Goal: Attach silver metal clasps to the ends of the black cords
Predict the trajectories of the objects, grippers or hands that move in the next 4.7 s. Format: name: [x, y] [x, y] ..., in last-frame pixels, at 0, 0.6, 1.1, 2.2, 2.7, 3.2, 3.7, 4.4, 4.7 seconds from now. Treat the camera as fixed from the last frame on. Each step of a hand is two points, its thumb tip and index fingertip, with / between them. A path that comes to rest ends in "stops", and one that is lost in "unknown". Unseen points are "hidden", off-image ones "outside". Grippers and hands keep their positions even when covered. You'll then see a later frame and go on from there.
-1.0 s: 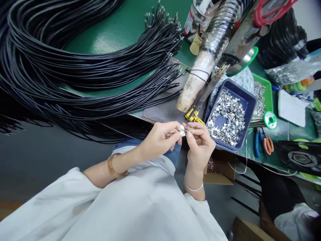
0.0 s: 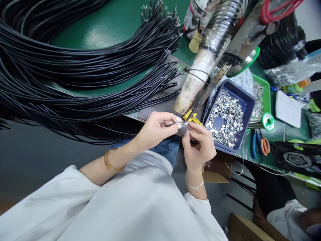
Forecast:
left hand: [183, 127]/[183, 129] [183, 125]/[184, 127] [181, 126]/[182, 131] [186, 132]/[186, 133] [188, 133]/[182, 134] [186, 129]/[184, 128] [183, 125]/[185, 127] [183, 130]/[184, 132] [185, 129]/[182, 132]
right hand: [186, 131]/[187, 133] [187, 129]/[187, 132] [185, 130]/[187, 133] [188, 130]/[189, 132] [186, 131]/[188, 133] [185, 129]/[186, 129] [185, 126]/[185, 126] [188, 130]/[190, 132] [209, 143]/[218, 139]

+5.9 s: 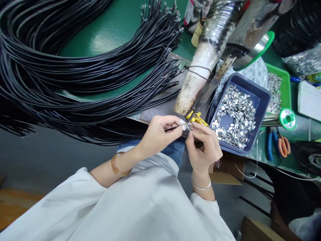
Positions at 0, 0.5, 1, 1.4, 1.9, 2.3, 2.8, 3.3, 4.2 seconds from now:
black cord: [171, 129] [170, 129] [161, 150] hidden hidden hidden hidden hidden hidden
black cord: hidden hidden hidden [154, 92] [133, 107] [170, 133] [170, 135] [168, 135] [166, 131]
silver metal clasp: hidden hidden hidden hidden [241, 125] [200, 133] [190, 133] [187, 135] [196, 126]
thin solder wire: [250, 177] [251, 175] [258, 144] [268, 121] [245, 119] [249, 193] [252, 189] [250, 187] [246, 183]
left hand: [187, 129]/[187, 133] [186, 128]/[188, 131] [173, 154]/[174, 154] [154, 92]/[158, 88] [154, 107]/[150, 106] [188, 140]/[187, 139] [194, 144]/[184, 143] [192, 146]/[183, 145] [187, 137]/[179, 136]
right hand: [189, 132]/[189, 133] [188, 133]/[189, 135] [256, 150]/[246, 147] [232, 126]/[233, 127] [241, 126]/[244, 130] [200, 138]/[201, 140] [191, 136]/[189, 134] [188, 137]/[186, 136] [196, 133]/[195, 132]

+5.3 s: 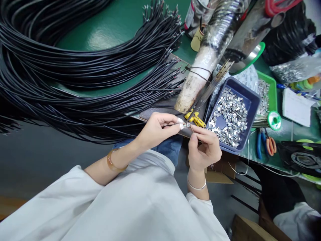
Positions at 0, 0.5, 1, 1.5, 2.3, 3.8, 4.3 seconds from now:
right hand: [192, 133]/[193, 135] [189, 130]/[191, 132] [188, 129]/[190, 131] [187, 130]/[189, 132] [188, 129]/[189, 130] [189, 130]/[191, 130] [184, 134]/[184, 134]

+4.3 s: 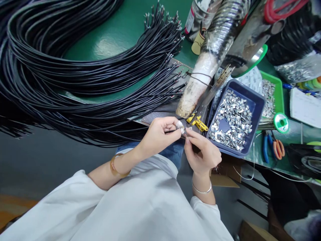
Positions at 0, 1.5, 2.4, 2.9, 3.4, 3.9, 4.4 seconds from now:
black cord: [171, 131] [171, 129] [173, 130] [173, 131] [174, 139] [168, 137] [171, 131]
silver metal clasp: [186, 133] [189, 128] [190, 124] [190, 129] [187, 138] [189, 133] [191, 127]
left hand: [184, 133]/[182, 134] [184, 133]/[186, 132] [183, 127]/[188, 127] [181, 132]/[185, 133] [180, 141]/[180, 145] [185, 138]/[184, 138] [187, 130]/[185, 135]
right hand: [186, 138]/[186, 139] [189, 134]/[191, 136] [190, 131]/[191, 130] [193, 134]/[195, 135] [187, 141]/[186, 141] [216, 147]/[227, 142] [190, 134]/[192, 135]

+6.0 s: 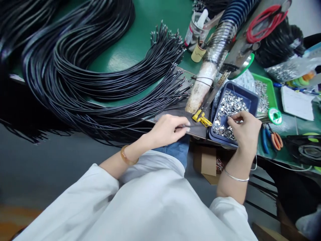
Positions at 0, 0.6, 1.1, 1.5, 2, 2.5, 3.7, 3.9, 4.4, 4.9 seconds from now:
black cord: [178, 127] [176, 127] [184, 130] [183, 131] [183, 130] [185, 135] [183, 121] [184, 121] [183, 121] [183, 123]
silver metal clasp: hidden [216, 131] [198, 126] [198, 129] [198, 129] [198, 131] [198, 120] [198, 119] [198, 120] [198, 124]
thin solder wire: [256, 164] [254, 170] [255, 167] [255, 167] [254, 165] [253, 164] [252, 160] [252, 158] stops
left hand: [187, 130]/[188, 131] [195, 125]/[191, 127] [201, 130]/[197, 132] [196, 131]/[191, 141] [196, 131]/[195, 134] [196, 133]/[194, 136] [196, 123]/[195, 122] [196, 121]/[196, 123] [195, 123]/[196, 125] [195, 126]/[194, 129]
right hand: [228, 118]/[231, 120] [220, 128]/[227, 134] [199, 129]/[198, 128] [199, 129]/[198, 130] [199, 129]/[198, 129] [198, 131]/[197, 132] [198, 128]/[199, 128] [197, 127]/[199, 127] [197, 126]/[198, 125] [199, 128]/[201, 129]

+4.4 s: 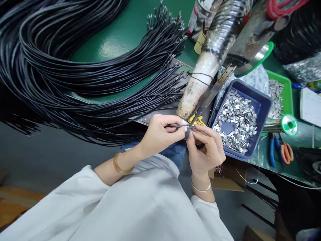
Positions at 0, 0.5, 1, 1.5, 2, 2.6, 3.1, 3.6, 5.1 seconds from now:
black cord: [173, 126] [172, 129] [172, 128] [172, 129] [172, 138] [172, 129] [172, 129] hidden hidden
silver metal clasp: [191, 127] [190, 131] [191, 127] [190, 128] [188, 135] [191, 128] [191, 129] hidden hidden
thin solder wire: [252, 183] [252, 184] [251, 182] [252, 181] [249, 186] [249, 184] [251, 181] [244, 156] [253, 200]
left hand: [187, 130]/[188, 132] [186, 134]/[185, 137] [187, 132]/[190, 132] [186, 132]/[187, 133] [182, 138]/[190, 139] [188, 130]/[186, 133] [188, 130]/[187, 131] unknown
right hand: [189, 133]/[190, 133] [192, 136]/[193, 138] [190, 132]/[189, 132] [192, 137]/[193, 136] [187, 136]/[186, 139] [190, 134]/[192, 136] [189, 135]/[191, 137] [206, 143]/[215, 141] [195, 137]/[195, 139]

